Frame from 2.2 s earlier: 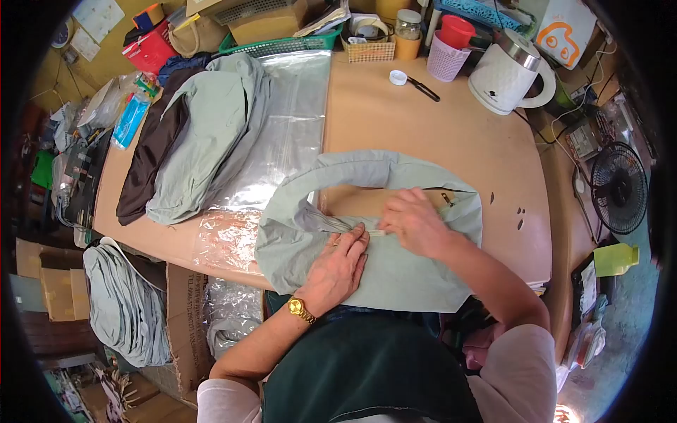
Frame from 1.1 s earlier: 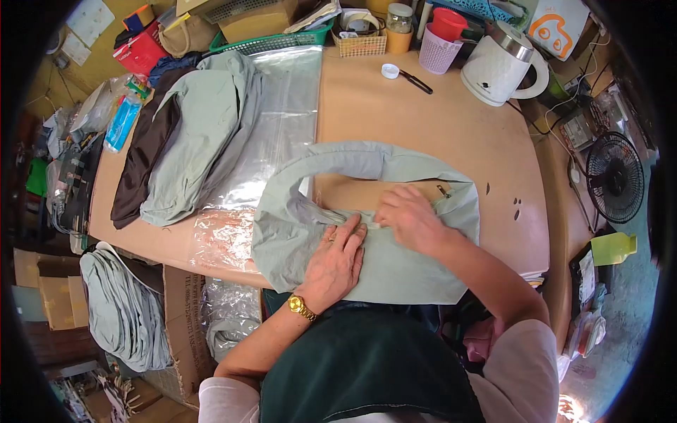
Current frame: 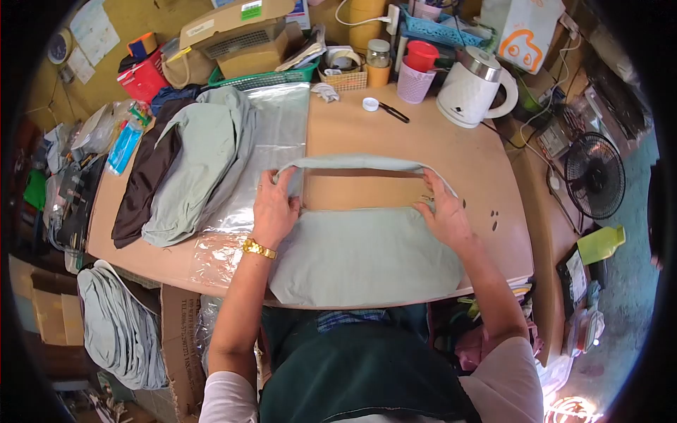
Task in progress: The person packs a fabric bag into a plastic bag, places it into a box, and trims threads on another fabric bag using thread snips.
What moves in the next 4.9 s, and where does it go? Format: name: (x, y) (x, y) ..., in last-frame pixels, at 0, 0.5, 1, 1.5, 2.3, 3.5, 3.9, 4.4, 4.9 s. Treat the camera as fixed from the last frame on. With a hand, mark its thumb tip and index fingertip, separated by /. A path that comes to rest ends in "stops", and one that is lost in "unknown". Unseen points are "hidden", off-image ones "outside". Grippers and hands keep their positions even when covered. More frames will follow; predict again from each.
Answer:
pale green fabric shoulder bag: (367, 238) (378, 225) (389, 208) (393, 198) stops
clear plastic bag: (264, 174) (264, 174) (264, 174) (264, 174) (264, 174) (264, 174) (264, 174) (252, 167) (251, 173)
left hand: (296, 203)/(293, 172) (323, 305)/(329, 266) (251, 277)/(249, 268) (213, 263)/(211, 257) (244, 227)/(236, 205) (221, 201)/(221, 200) (219, 223)/(213, 205) (202, 216)/(193, 204) (219, 242)/(216, 236)
right hand: (412, 207)/(424, 177) (415, 254)/(419, 219) (425, 247)/(427, 203) (238, 266)/(239, 246) (220, 238)/(219, 235) (226, 225)/(240, 203) (225, 183)/(226, 182) (219, 227)/(227, 193) (214, 217)/(227, 189)

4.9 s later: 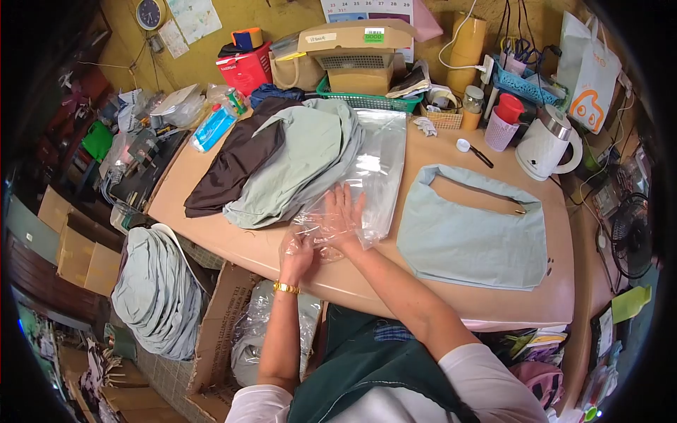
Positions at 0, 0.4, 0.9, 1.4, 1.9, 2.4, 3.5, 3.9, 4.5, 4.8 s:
clear plastic bag: (360, 182) (360, 189) (371, 202) (334, 275) (211, 396) (365, 291) (411, 307) stops
left hand: (313, 238)/(309, 232) (323, 241)/(322, 238) (321, 265)/(300, 231) (270, 328)/(242, 299) (138, 390)/(118, 385) (391, 279)/(378, 250) (418, 275)/(426, 291) (413, 276)/(410, 283) (419, 277)/(418, 281) (418, 276)/(413, 289)
right hand: (313, 214)/(330, 191) (316, 236)/(314, 218) (326, 248)/(322, 238) (323, 231)/(323, 225) (289, 295)/(288, 292) (446, 269)/(437, 274) (417, 277)/(430, 281) (434, 274)/(444, 278) (429, 283)/(434, 282) (445, 265)/(445, 269)

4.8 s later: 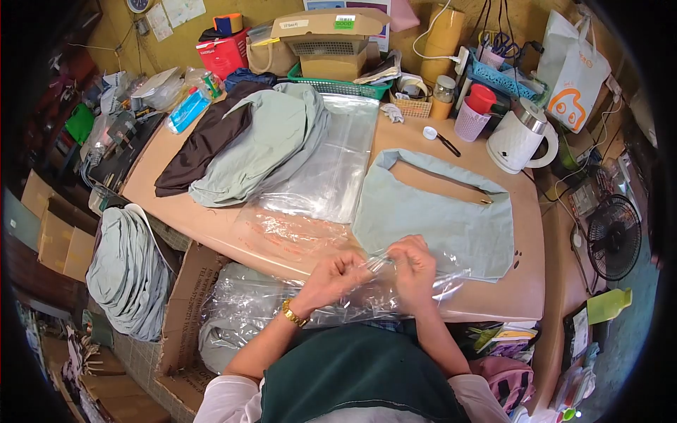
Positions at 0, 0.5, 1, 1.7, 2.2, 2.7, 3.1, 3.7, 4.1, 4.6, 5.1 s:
clear plastic bag: (354, 291) (349, 294) (335, 287) (327, 292) (356, 291) (368, 279) (369, 281) (341, 277) (338, 270) (358, 259) (347, 268)
left hand: (362, 255)/(358, 268) (346, 267)/(337, 279) (293, 226)/(294, 251) (278, 239)/(280, 259) (284, 298)/(292, 284) (276, 240)/(280, 247) (276, 239)/(285, 238) (249, 219)/(261, 227) (254, 206)/(267, 220) (254, 204)/(265, 216) (242, 201)/(257, 218)
right hand: (392, 245)/(393, 250) (413, 319)/(414, 304) (406, 341)/(401, 326) (407, 332)/(411, 316) (516, 282)/(497, 280) (501, 271)/(488, 262) (477, 288)/(464, 265) (434, 295)/(431, 299) (417, 296)/(420, 297) (448, 269)/(434, 264) (451, 272)/(441, 284)

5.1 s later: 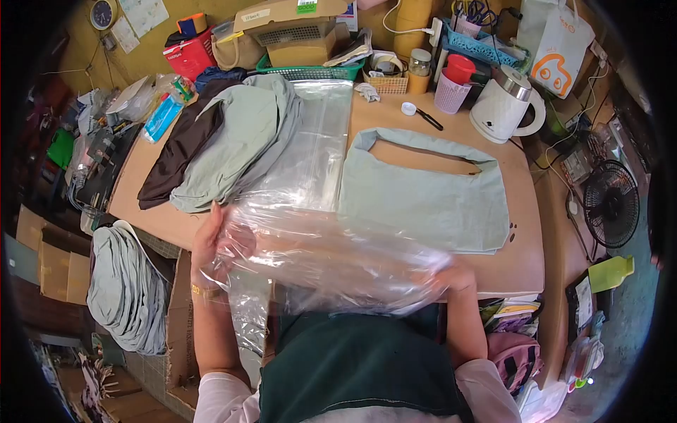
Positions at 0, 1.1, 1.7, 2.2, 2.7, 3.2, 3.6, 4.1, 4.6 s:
pale green fabric shoulder bag: (423, 197) (423, 197) (438, 208) (439, 210) (442, 222) (439, 246) (447, 252) (491, 221) (478, 186)
clear plastic bag: (328, 262) (373, 230) (329, 195) (345, 206) (333, 201) (344, 213) (296, 199) (327, 182) (294, 141)
left hand: (211, 207)/(229, 222) (238, 223)/(243, 205) (376, 218)/(366, 210) (416, 231)/(407, 199) (420, 255)/(400, 210) (405, 294)/(413, 258) (292, 247)/(293, 224) (284, 191)/(291, 184) (259, 97)/(298, 56)
right hand: (442, 254)/(433, 267) (538, 219)/(508, 195) unknown

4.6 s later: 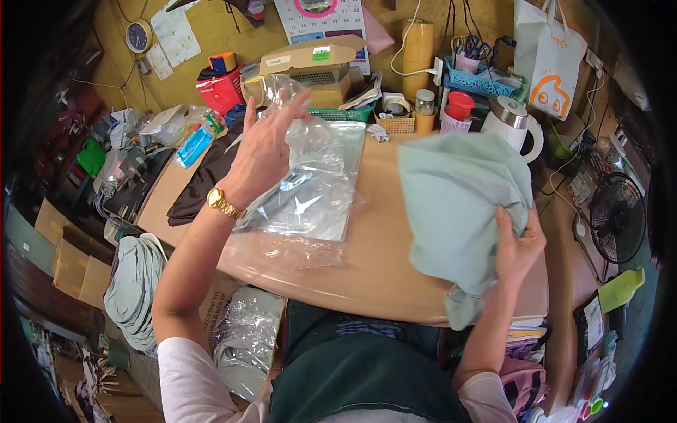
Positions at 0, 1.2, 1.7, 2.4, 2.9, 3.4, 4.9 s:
pale green fabric shoulder bag: (463, 211) (444, 219) (416, 248) (419, 241) (457, 252) (459, 250) (439, 257)
clear plastic bag: (301, 174) (411, 228) (390, 239) (430, 253) (456, 254) (459, 263) (439, 278)
left hand: (276, 140)/(304, 108) (392, 303)/(411, 264) (371, 328)/(396, 308) (492, 263)/(490, 260) (408, 285)/(393, 248) (395, 314)/(399, 322) (379, 291)/(375, 253)
right hand: (499, 208)/(503, 213) (425, 223)/(435, 206) (386, 244)/(392, 211) (385, 244)/(392, 199) (415, 245)/(424, 216) (419, 244)/(418, 217) (427, 225)/(446, 199)

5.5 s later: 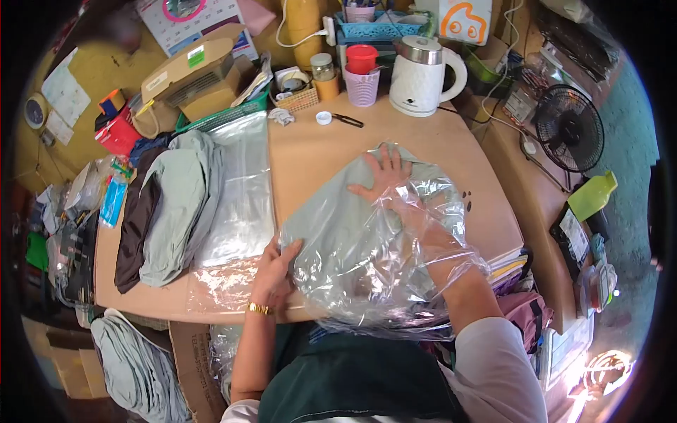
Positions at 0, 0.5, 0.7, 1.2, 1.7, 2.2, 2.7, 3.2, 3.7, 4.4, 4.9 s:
pale green fabric shoulder bag: (365, 233) (245, 226) (237, 248) (226, 216) (269, 259) (286, 254) (276, 249) (281, 244) (284, 248) (288, 229) (219, 194)
clear plastic bag: (381, 254) (294, 262) (287, 240) (273, 180) (327, 257) (330, 262) (342, 229) (340, 217) (329, 230) (325, 178) (223, 103)
left hand: (298, 239)/(301, 232) (170, 221)/(184, 219) (183, 295)/(189, 283) (176, 276)/(181, 263) (215, 278)/(196, 255) (245, 177)/(233, 179) (217, 190)/(207, 193) (281, 198)/(259, 177) (197, 191)/(196, 176) unknown
right hand: (352, 189)/(369, 152) (344, 283)/(328, 284) (482, 210)/(421, 241) (431, 116)/(422, 109) (422, 246)/(444, 200) (381, 262)/(385, 248) (481, 225)/(484, 213) (332, 177)/(334, 157) (427, 185)/(445, 178) (355, 5)/outside outside

